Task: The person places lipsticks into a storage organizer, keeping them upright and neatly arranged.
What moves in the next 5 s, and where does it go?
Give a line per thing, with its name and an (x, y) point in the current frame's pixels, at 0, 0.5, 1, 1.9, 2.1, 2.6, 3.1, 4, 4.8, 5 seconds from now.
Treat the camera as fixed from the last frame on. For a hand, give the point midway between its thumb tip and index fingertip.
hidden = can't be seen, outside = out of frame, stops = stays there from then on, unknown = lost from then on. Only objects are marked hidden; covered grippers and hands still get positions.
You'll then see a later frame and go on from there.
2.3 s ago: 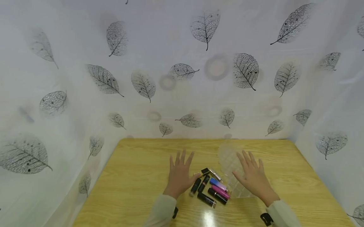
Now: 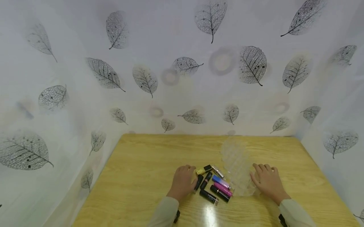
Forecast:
black lipstick with clear end: (198, 183) (198, 182) (198, 181) (199, 182) (199, 182) (196, 175) (202, 171) (203, 169) (202, 166) (202, 166)
left hand: (196, 173) (198, 178) (198, 178) (198, 182) (197, 182) (197, 178) (203, 174) (205, 171) (204, 168) (204, 168)

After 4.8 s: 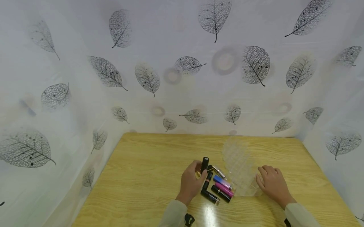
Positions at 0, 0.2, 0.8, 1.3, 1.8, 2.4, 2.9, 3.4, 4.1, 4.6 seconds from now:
black lipstick with clear end: (204, 166) (204, 166) (205, 165) (209, 164) (214, 165) stops
left hand: (205, 168) (205, 168) (206, 166) (211, 166) (215, 166) (216, 168) (213, 164) (217, 162) stops
right hand: (258, 172) (257, 171) (257, 171) (257, 171) (245, 156) (216, 162) (223, 166) (215, 172) (214, 172) (248, 163)

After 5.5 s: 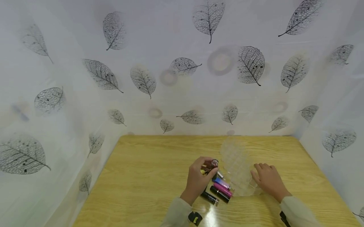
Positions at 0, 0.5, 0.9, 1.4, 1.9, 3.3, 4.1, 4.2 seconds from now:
black lipstick with clear end: (214, 166) (219, 160) (234, 151) (236, 153) (234, 151) (232, 158) stops
left hand: (217, 165) (222, 156) (237, 148) (239, 150) (236, 148) (223, 158) (214, 188) (214, 189)

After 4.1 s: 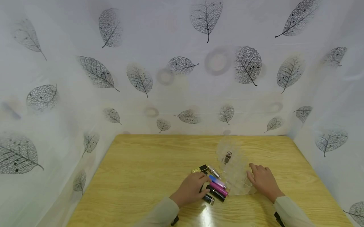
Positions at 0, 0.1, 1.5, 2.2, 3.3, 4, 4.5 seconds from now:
black lipstick with clear end: (206, 199) (206, 199) (209, 200) (209, 201) (210, 205) (212, 201) (213, 195)
left hand: (210, 187) (211, 188) (210, 204) (211, 202) (211, 206) (215, 205) (217, 199)

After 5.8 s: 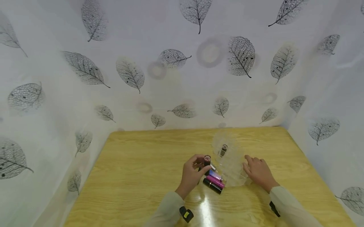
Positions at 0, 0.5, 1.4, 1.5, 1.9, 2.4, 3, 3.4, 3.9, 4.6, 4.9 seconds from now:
black lipstick with clear end: (207, 164) (206, 163) (214, 151) (217, 149) (222, 144) (221, 148) (221, 152) (220, 154) stops
left hand: (209, 163) (208, 162) (218, 151) (220, 148) (224, 143) (224, 147) (224, 152) (224, 152) (216, 158) (206, 168) (204, 166)

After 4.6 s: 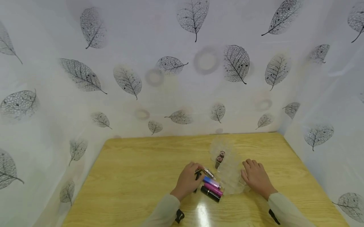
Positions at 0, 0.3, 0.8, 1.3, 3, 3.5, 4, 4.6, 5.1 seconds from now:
gold lipstick with square black cap: (195, 171) (196, 171) (195, 170) (194, 169) (193, 164) (191, 161) (198, 159) (208, 155) (219, 155)
left hand: (204, 173) (201, 172) (198, 172) (195, 171) (195, 165) (193, 161) (200, 157) (209, 153) (220, 153)

